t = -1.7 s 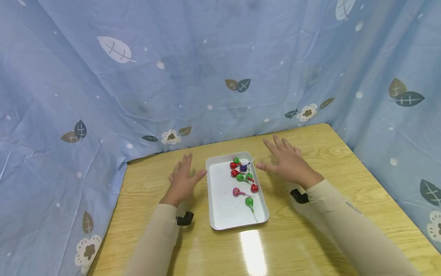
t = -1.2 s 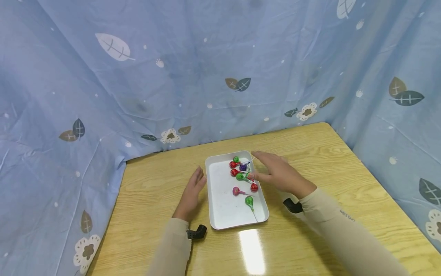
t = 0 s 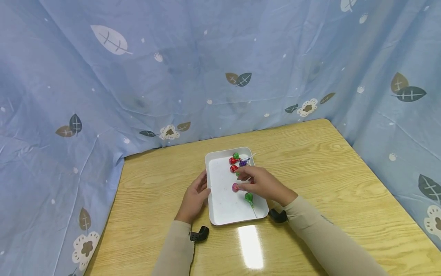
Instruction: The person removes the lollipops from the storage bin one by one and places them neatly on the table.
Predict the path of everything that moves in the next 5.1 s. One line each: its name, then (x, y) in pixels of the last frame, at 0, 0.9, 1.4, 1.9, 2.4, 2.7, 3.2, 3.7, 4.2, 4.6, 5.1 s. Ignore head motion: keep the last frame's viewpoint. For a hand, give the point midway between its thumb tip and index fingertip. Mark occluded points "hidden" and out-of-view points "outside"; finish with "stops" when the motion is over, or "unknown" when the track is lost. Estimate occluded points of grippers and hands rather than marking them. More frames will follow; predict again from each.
pink lollipop: (236, 188) (234, 189) (234, 186) (235, 183) (242, 172) (247, 167) (260, 156) (265, 152) stops
right hand: (237, 182) (235, 193) (233, 190) (235, 187) (241, 175) (246, 169) (259, 157) (265, 153) stops

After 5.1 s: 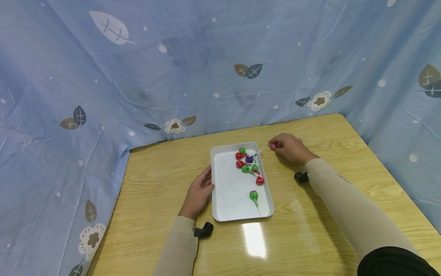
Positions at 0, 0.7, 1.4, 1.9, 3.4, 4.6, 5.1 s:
right hand: (274, 147) (276, 146) (277, 142) (270, 146) (244, 171) (242, 174) (244, 168)

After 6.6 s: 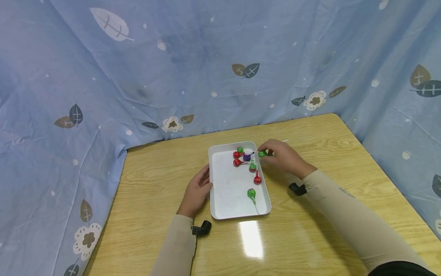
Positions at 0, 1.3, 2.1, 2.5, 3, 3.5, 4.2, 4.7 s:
green lollipop: (263, 154) (271, 153) (272, 152) (274, 153) hidden hidden hidden (275, 149)
right hand: (262, 156) (272, 154) (273, 153) (273, 154) (272, 160) (272, 158) (262, 154) (247, 160)

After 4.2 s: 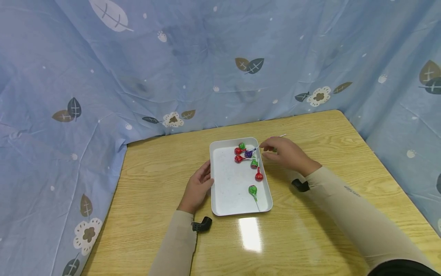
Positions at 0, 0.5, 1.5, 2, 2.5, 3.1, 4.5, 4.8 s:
red lollipop: (239, 159) (239, 159) (238, 161) (238, 162) (239, 164) (243, 156) (263, 150) (265, 150)
right hand: (264, 151) (249, 158) (238, 163) (237, 165) (238, 166) (242, 158) (263, 151) (265, 151)

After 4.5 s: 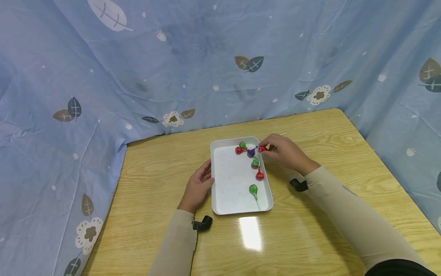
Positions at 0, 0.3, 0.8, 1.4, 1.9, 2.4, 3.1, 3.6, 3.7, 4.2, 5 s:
red lollipop: (263, 149) (265, 149) (272, 152) (276, 153) stops
right hand: (263, 150) (265, 150) (272, 153) (277, 154) (277, 155) (277, 156) (277, 154) (278, 154) stops

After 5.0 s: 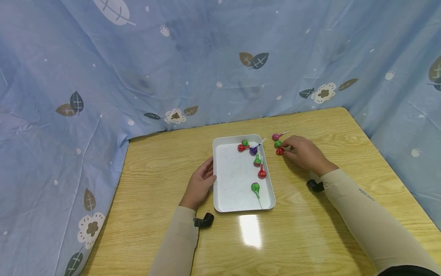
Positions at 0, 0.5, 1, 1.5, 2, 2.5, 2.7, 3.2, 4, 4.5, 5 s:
red lollipop: (242, 148) (242, 148) (242, 148) (242, 148) (242, 148) (242, 148) (241, 149) (240, 153) (241, 146) (245, 143) (250, 143)
right hand: (284, 151) (280, 148) (269, 148) (253, 149) (244, 148) (241, 147) (241, 149) (239, 156) (240, 149) (244, 145) (249, 145)

